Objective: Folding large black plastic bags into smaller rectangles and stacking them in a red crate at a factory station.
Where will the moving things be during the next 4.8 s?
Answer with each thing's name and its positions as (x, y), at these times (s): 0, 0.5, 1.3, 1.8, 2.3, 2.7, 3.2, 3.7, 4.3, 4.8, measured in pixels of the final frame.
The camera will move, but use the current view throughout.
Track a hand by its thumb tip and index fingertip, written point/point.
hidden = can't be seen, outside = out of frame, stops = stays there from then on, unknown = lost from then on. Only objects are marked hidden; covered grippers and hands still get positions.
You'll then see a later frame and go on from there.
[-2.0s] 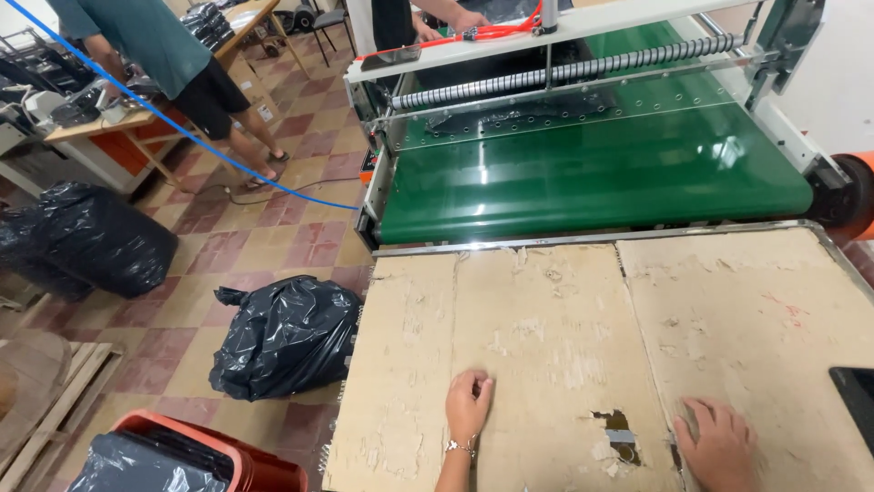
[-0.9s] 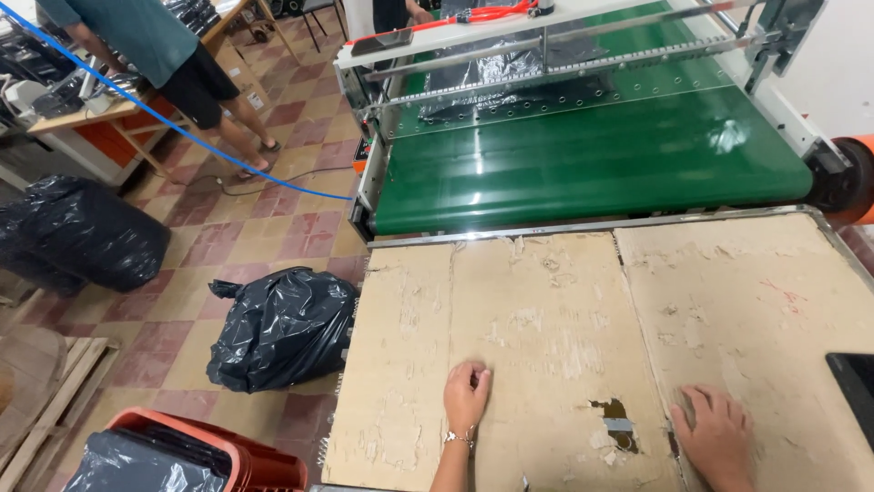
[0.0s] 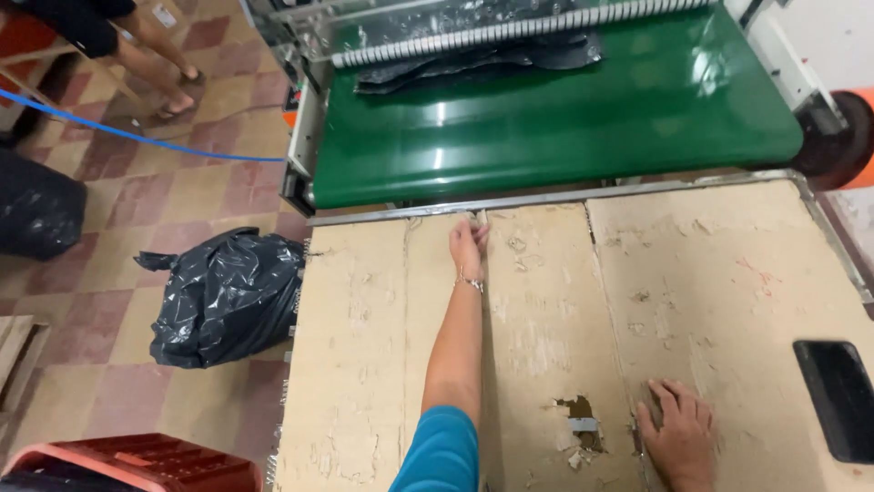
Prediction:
black plastic bag bundle: (475, 48) (496, 133) hidden outside outside outside outside outside outside outside
left hand: (464, 218)/(471, 226) (450, 207)/(459, 204) outside outside outside outside outside outside outside (275, 325)/(303, 305)
right hand: (643, 408)/(653, 385) (641, 400)/(651, 381) (781, 433)/(736, 398) outside/(710, 486) outside outside outside outside outside (832, 285)/(831, 283)

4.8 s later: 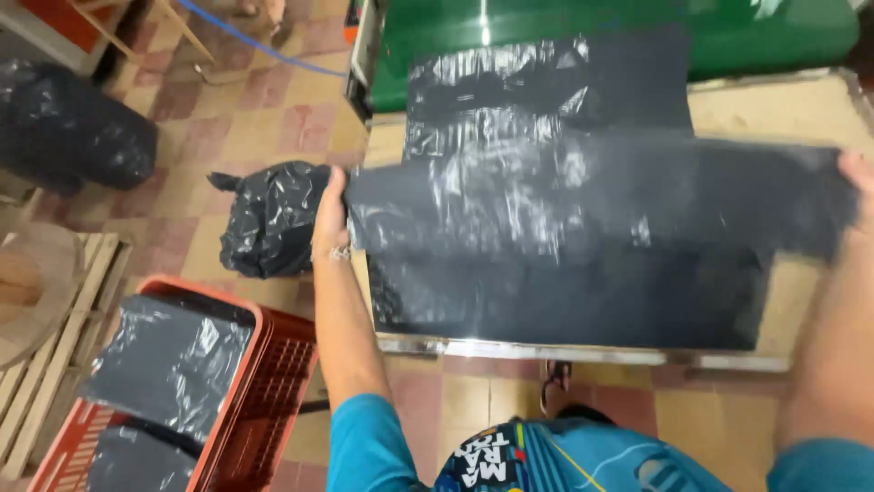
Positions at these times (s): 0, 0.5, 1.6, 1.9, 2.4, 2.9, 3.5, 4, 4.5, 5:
black plastic bag bundle: (567, 205) (559, 155) (561, 179) (559, 196) (558, 186) (555, 174) (552, 172) (552, 177) (558, 208) (567, 211)
left hand: (337, 166)/(358, 161) (399, 253)/(390, 269) (398, 268)/(392, 262) (398, 284)/(375, 288) (498, 296)/(486, 256) (465, 218)/(447, 186) (516, 159)/(509, 127) (515, 117)/(517, 118) (401, 121)/(447, 120) (402, 157)/(387, 156)
right hand: (842, 154)/(842, 154) (720, 258)/(734, 278) (742, 281)/(755, 261) (759, 310)/(762, 297) (569, 309)/(580, 265) (599, 216)/(615, 180) (543, 159)/(540, 129) (651, 77)/(687, 59) (703, 157)/(680, 167) (713, 139)/(701, 149)

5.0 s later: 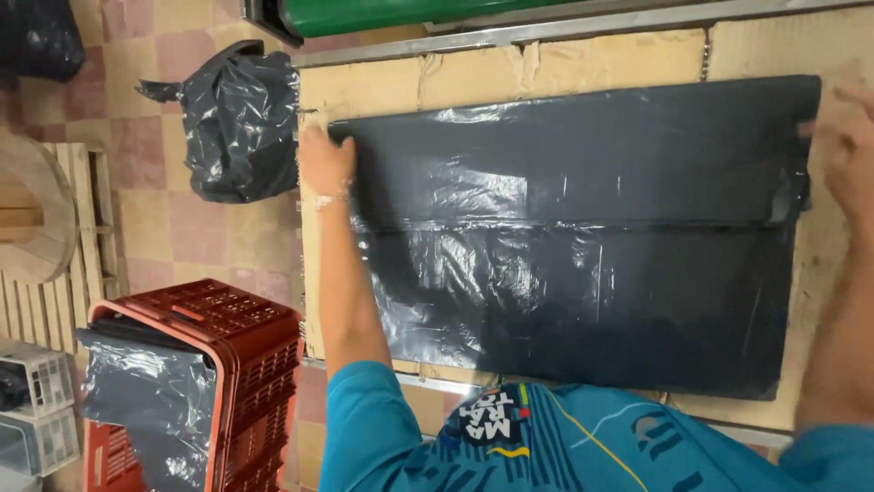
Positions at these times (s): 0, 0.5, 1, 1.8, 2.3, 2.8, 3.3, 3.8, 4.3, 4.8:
black plastic bag bundle: (574, 235) (581, 234) (571, 251) (568, 276) (576, 272) (570, 274) (572, 277) (631, 305) (622, 285) (638, 308)
left hand: (346, 141)/(325, 141) (375, 128)/(372, 105) (275, 186)/(285, 182) (399, 358)/(393, 324) (396, 290)/(348, 272) (402, 263)/(362, 227) (414, 346)/(410, 339) (503, 263)/(532, 299) (523, 280)/(512, 280) (656, 256)/(649, 237)
right hand: (834, 119)/(806, 129) (723, 106)/(743, 67) (857, 143)/(873, 171) (661, 360)/(675, 338) (677, 309)/(754, 285) (690, 254)/(744, 221) (455, 362)/(459, 326) (608, 376)/(591, 369) (588, 363)/(589, 358) (691, 389)/(699, 365)

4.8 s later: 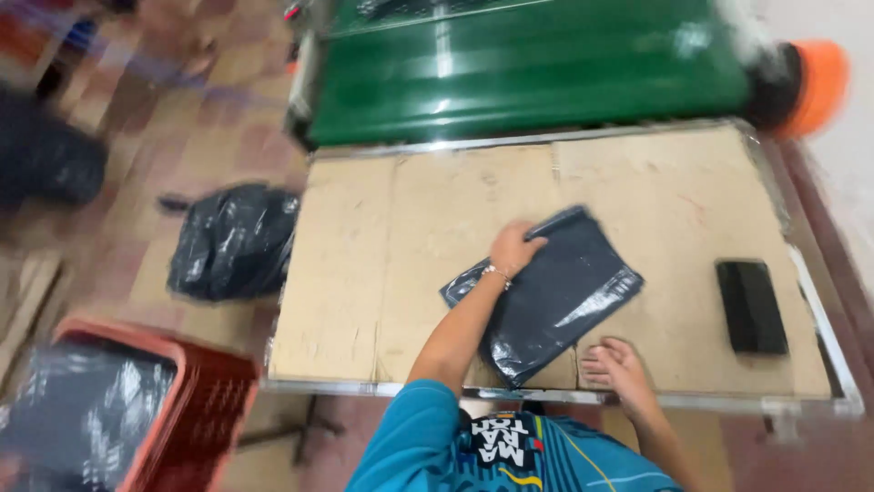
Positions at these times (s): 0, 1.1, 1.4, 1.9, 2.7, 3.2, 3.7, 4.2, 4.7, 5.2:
black plastic bag bundle: (549, 294) outside outside outside outside outside stops
left hand: (547, 239)/(541, 231) outside outside outside outside (280, 449)/(265, 417) (426, 428)/(415, 390) (413, 324)/(416, 314) (435, 208)/(437, 210) (426, 149)/(443, 154)
right hand: (598, 347)/(603, 339) outside outside outside outside (405, 382)/(401, 371) (592, 307)/(604, 289) (593, 294)/(605, 281) (586, 301)/(608, 283) (582, 300)/(604, 281)

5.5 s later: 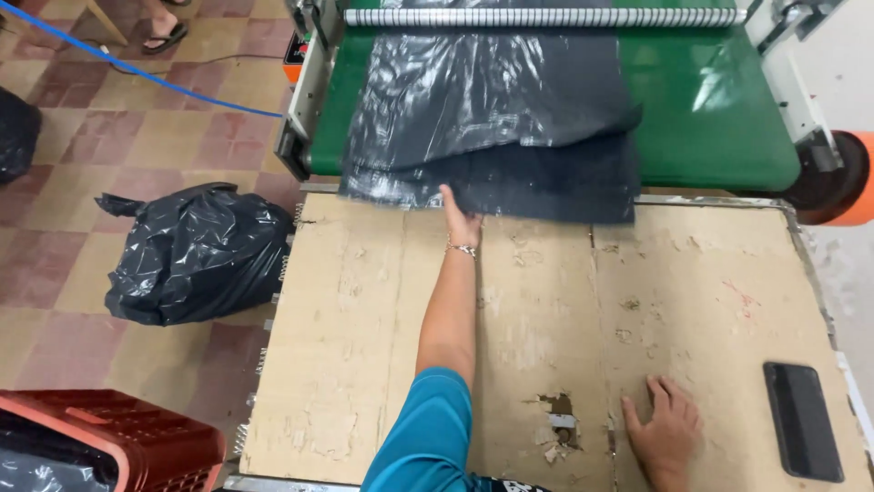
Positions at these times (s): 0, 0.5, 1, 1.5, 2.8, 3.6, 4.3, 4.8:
black plastic bag bundle: (494, 116) (580, 341) outside outside (483, 416) (498, 323) (502, 316) (504, 294)
left hand: (441, 188)/(458, 185) (441, 327)/(440, 325) outside (370, 312)/(341, 280) (452, 474)/(446, 426) (460, 397)/(453, 348) (362, 400)/(341, 361) (416, 285)/(401, 249)
right hand: (627, 401)/(652, 380) (630, 407)/(656, 389) (626, 463)/(610, 455) (737, 421)/(710, 397) (481, 489)/(484, 444) (561, 259)/(575, 232) (594, 412)/(622, 378) (524, 280)/(540, 250)

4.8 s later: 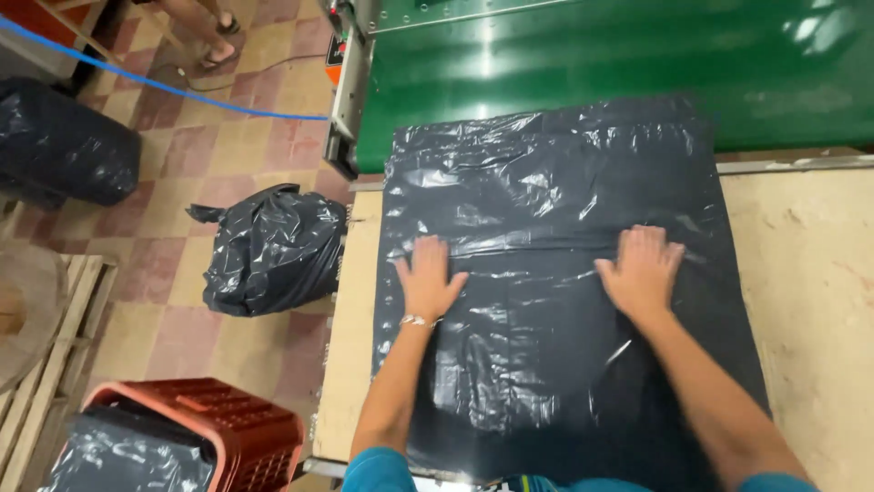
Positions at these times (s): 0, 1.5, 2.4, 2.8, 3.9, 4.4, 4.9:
black plastic bag bundle: (563, 294) (573, 328) (570, 344) (571, 322) (581, 382) (577, 376) (583, 370)
left hand: (473, 277)/(456, 241) (365, 220)/(399, 230) (395, 246)/(396, 230) (357, 244)/(354, 242) (476, 400)/(450, 356) (500, 352)/(480, 307) (439, 425)/(440, 412)
right hand: (588, 267)/(605, 234) (722, 277)/(706, 272) (684, 236)/(680, 212) (777, 244)/(779, 242) (588, 415)/(607, 370) (595, 346)/(613, 309) (512, 447)/(516, 397)

